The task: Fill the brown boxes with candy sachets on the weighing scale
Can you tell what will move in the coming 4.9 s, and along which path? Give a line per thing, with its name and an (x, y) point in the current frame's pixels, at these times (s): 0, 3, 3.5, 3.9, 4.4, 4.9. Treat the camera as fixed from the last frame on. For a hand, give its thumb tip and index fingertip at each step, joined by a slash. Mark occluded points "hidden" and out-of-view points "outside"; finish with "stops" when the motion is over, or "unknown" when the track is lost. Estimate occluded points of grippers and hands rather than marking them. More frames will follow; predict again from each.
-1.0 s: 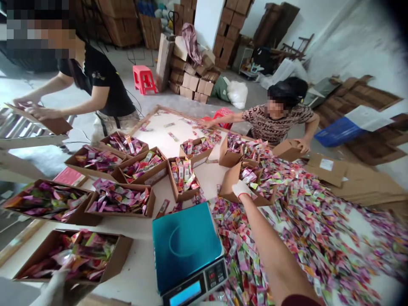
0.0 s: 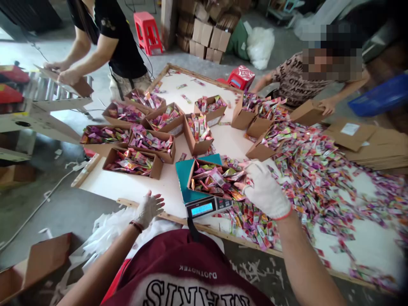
brown box of candy sachets: (218, 178) hidden (135, 172) (133, 172) stops
brown box of candy sachets: (268, 143) (267, 141) (265, 148) (231, 172) (215, 183) (213, 183)
right hand: (237, 181)/(235, 167) (268, 145)/(266, 143) (268, 151)/(267, 154) (254, 192)/(246, 192) (252, 188)/(252, 177) (234, 185)/(234, 173)

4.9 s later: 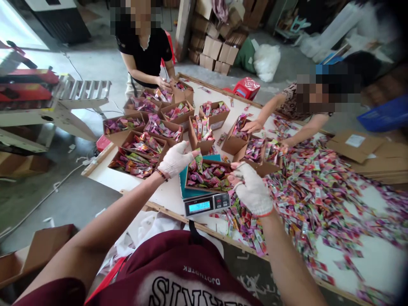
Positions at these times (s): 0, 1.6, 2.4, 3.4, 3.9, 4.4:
brown box of candy sachets: (145, 146) (145, 146) (152, 137) (148, 121) stops
brown box of candy sachets: (133, 162) (133, 162) (143, 154) (142, 137) stops
brown box of candy sachets: (210, 175) (212, 176) (212, 177) (189, 189) (161, 176) (135, 164)
left hand: (198, 153)/(190, 147) (161, 196)/(161, 194) (151, 156)/(156, 164) (186, 200)/(192, 192) unknown
right hand: (230, 176)/(231, 166) (276, 182)/(279, 174) (232, 192)/(228, 191) (247, 170)/(243, 167) (235, 141)/(237, 139) (245, 152)/(247, 152)

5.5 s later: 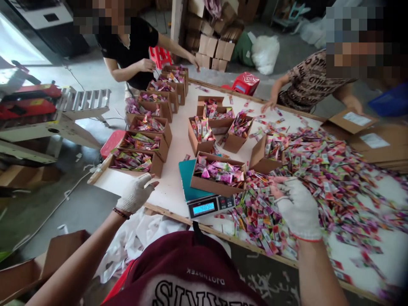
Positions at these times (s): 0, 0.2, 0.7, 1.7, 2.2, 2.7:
brown box of candy sachets: (219, 174) (219, 174) (214, 172) (200, 184) (127, 183) (132, 185)
left hand: (156, 182)/(155, 177) (164, 181)/(163, 176) (179, 182)/(180, 177) (184, 196)/(183, 197) (117, 192)/(121, 194) (117, 192)/(123, 191)
right hand: (272, 186)/(273, 180) (259, 184)/(260, 177) (230, 172)/(224, 167) (272, 167)/(270, 166) (212, 145)/(210, 144) (197, 139)/(198, 139)

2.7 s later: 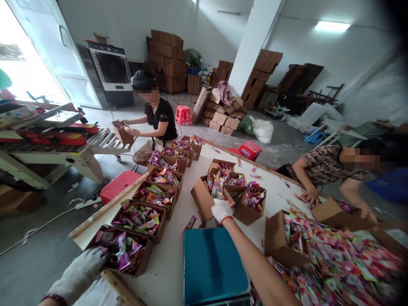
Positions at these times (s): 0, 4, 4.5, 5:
brown box of candy sachets: (121, 251) (134, 204) stops
brown box of candy sachets: (212, 196) (119, 231) stops
brown box of candy sachets: (234, 184) (222, 247) (225, 250) (223, 252)
left hand: (100, 262)/(107, 260) (131, 260)/(131, 266) (193, 211)/(189, 207) (219, 216)/(215, 218)
right hand: (212, 206)/(213, 205) (248, 282)/(246, 288) outside/(280, 288) outside/(255, 303)

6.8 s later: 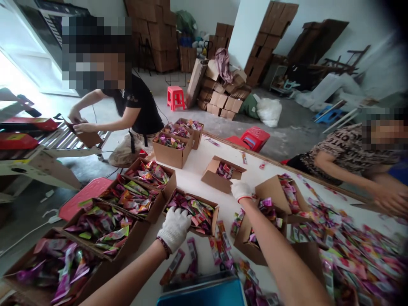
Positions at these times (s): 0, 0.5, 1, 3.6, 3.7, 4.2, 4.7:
brown box of candy sachets: (191, 212) (191, 213) (203, 181) stops
brown box of candy sachets: (223, 174) (244, 202) outside (189, 205) stops
brown box of candy sachets: (260, 229) (260, 229) (260, 229) (300, 291) outside outside outside
left hand: (188, 226)/(191, 222) (187, 225)/(191, 223) outside (203, 267)/(202, 255) outside/(204, 298) outside outside
right hand: (228, 184)/(231, 182) (285, 239)/(278, 226) outside outside outside unknown

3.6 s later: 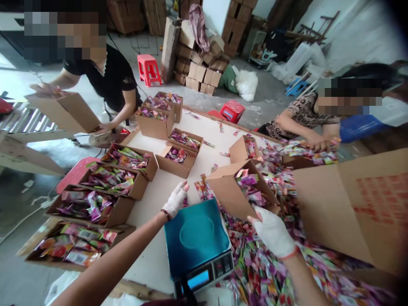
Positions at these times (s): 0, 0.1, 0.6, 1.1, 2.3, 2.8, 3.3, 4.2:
brown box of candy sachets: (242, 189) (231, 216) (209, 254) (207, 271) (197, 260) (207, 270) (210, 275) (210, 275)
left hand: (188, 186)/(187, 185) (187, 209)/(189, 195) (153, 260)/(159, 225) (138, 279)/(143, 240) unknown
right hand: (249, 216)/(246, 214) (250, 249)/(241, 245) (243, 293)/(233, 261) (239, 284)/(236, 255) (278, 280)/(277, 267) (251, 295)/(244, 266) outside/(267, 295) outside

